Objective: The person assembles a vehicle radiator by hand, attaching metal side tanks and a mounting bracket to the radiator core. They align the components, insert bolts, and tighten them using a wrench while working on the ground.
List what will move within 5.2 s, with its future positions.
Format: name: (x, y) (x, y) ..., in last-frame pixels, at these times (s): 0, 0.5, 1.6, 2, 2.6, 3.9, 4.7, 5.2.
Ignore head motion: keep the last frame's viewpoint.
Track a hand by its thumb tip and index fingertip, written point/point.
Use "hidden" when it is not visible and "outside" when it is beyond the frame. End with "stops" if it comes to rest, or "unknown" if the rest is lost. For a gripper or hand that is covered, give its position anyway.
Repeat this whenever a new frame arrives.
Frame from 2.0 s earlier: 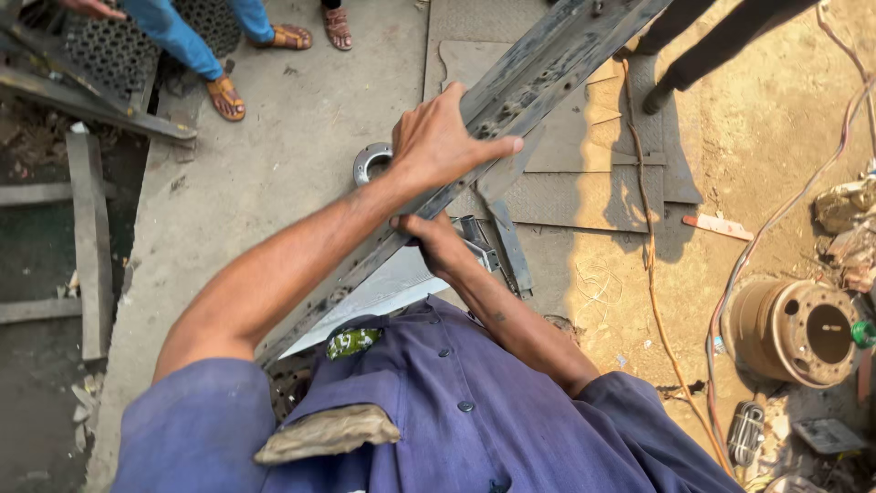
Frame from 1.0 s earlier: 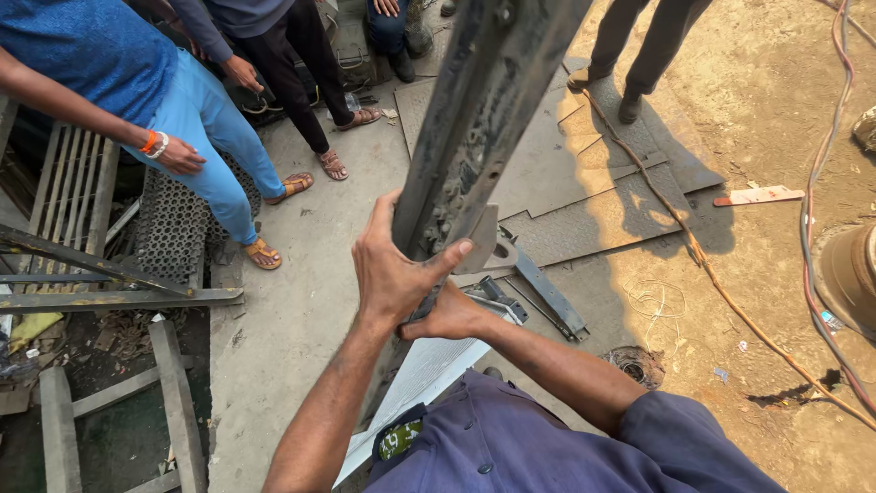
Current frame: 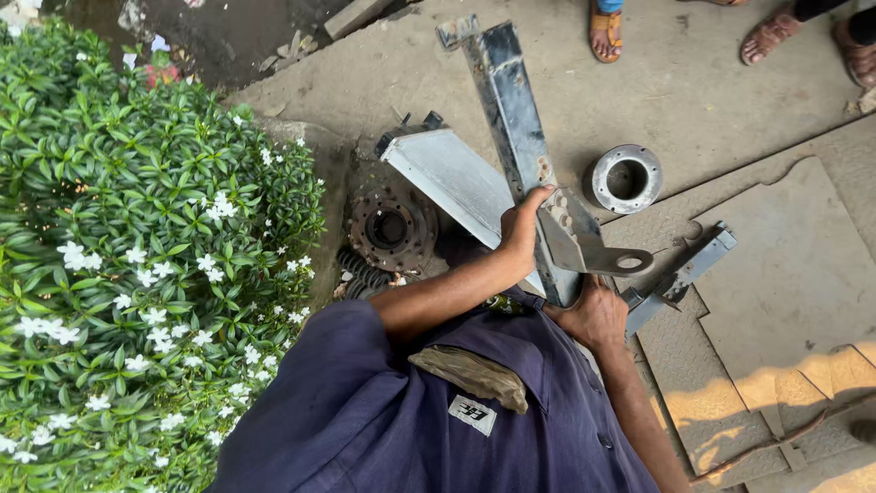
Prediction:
long blue-grey metal mounting bracket with eyelet: (558, 253) (511, 249) (501, 245) (503, 248) (499, 250) (506, 247) (545, 259) (556, 277)
finned radiator core with black side tanks: (472, 199) (472, 199) (472, 199) (472, 199) (472, 199) (472, 199) (472, 199) (500, 209)
left hand: (547, 186)/(557, 196) (463, 196)/(484, 198) (452, 196)/(470, 203) (456, 197)/(464, 210) (449, 184)/(431, 211) (451, 172)/(453, 181) (526, 265)/(555, 227) (534, 288)/(583, 273)
right hand: (543, 307)/(587, 275) (531, 300)/(553, 265) (545, 264)/(550, 263) (544, 270)/(547, 261) (514, 285)/(538, 260) (532, 263)/(540, 255) (543, 279)/(577, 269) (605, 318)/(595, 321)

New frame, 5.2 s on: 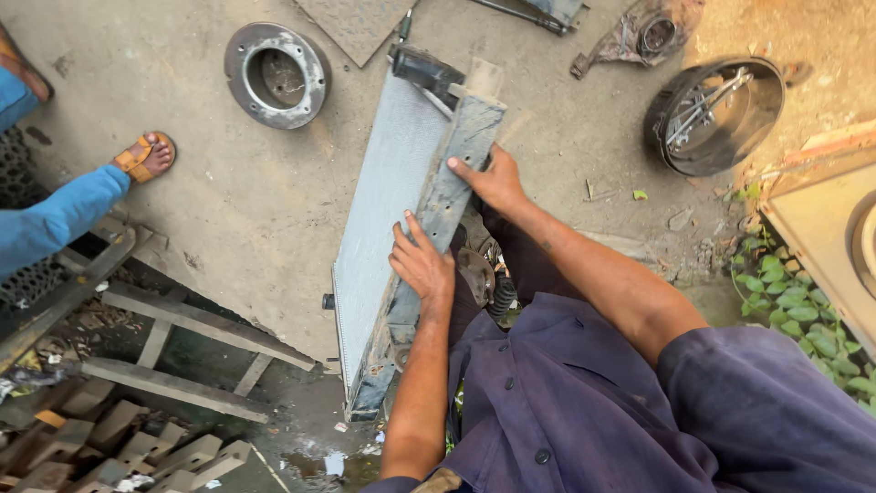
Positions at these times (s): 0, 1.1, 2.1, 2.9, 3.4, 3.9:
long blue-grey metal mounting bracket with eyelet: (422, 253) (361, 221) (335, 207) (380, 228) (369, 240) (374, 223)
finned radiator core with black side tanks: (383, 219) (365, 216) (335, 228) (361, 212) (351, 209) (353, 205)
left hand: (448, 250)/(404, 214) (373, 231)/(336, 198) (350, 216)/(311, 200) (391, 228)/(367, 217) (379, 238)/(364, 242) (378, 231)/(364, 219)
right hand: (454, 162)/(466, 148) (444, 109)/(446, 97) (410, 90)/(374, 64) (456, 113)/(416, 78) (423, 100)/(397, 79) (420, 87)/(388, 61)

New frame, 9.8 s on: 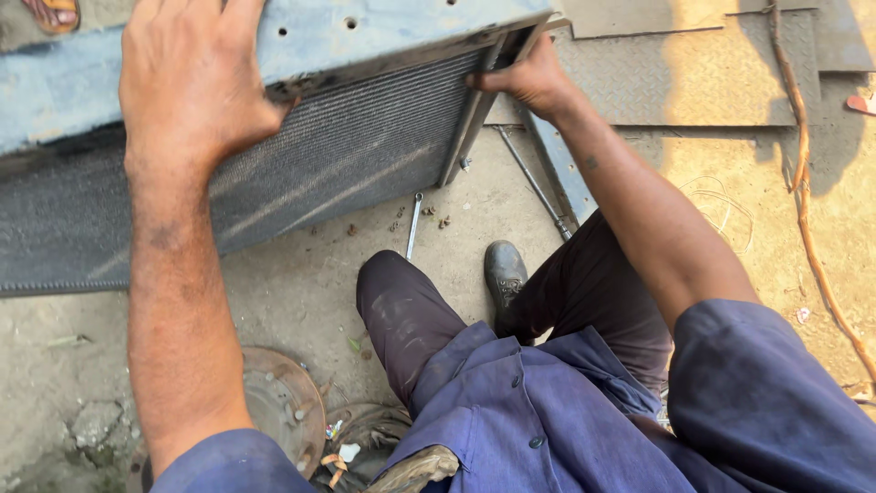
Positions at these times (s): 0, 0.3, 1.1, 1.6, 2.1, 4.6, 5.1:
long blue-grey metal mounting bracket with eyelet: (267, 48) (266, 51) outside outside outside hidden hidden
finned radiator core with black side tanks: (253, 185) (232, 182) (264, 163) (340, 151) (287, 147) hidden hidden
left hand: (276, 84)/outside (322, 126)/outside (529, 55)/outside (530, 42)/outside (532, 22)/outside unknown
right hand: (471, 85)/(482, 37) (460, 91)/(482, 13) (486, 84)/(469, 6) (486, 83)/outside (474, 91)/outside unknown

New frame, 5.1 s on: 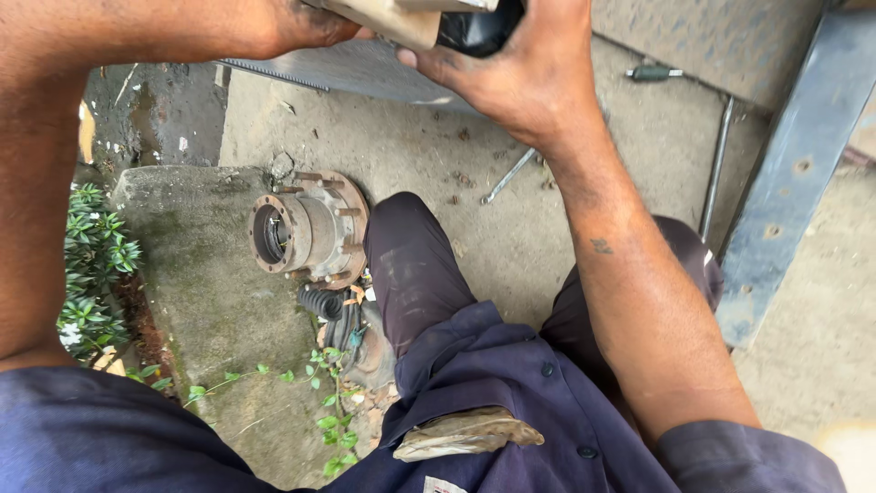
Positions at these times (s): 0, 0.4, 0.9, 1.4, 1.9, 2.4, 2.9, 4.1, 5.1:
long blue-grey metal mounting bracket with eyelet: hidden outside (25, 21) (100, 61) (79, 53) (103, 54) (156, 27) (158, 10) (159, 4)
finned radiator core with black side tanks: hidden (359, 54) (384, 87) (324, 44) (315, 11) (308, 57) stops

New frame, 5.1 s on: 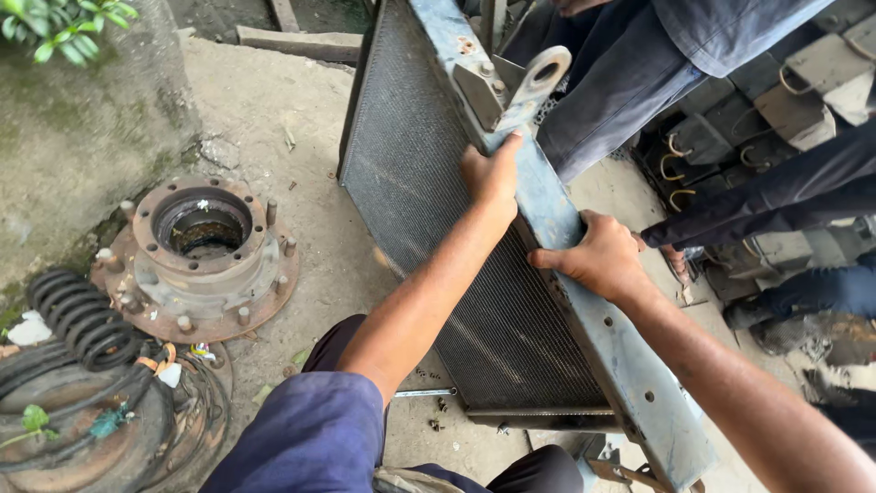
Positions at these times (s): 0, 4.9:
long blue-grey metal mounting bracket with eyelet: (554, 219) (237, 233)
right hand: (538, 258)/(570, 238) (436, 409)/(438, 403)

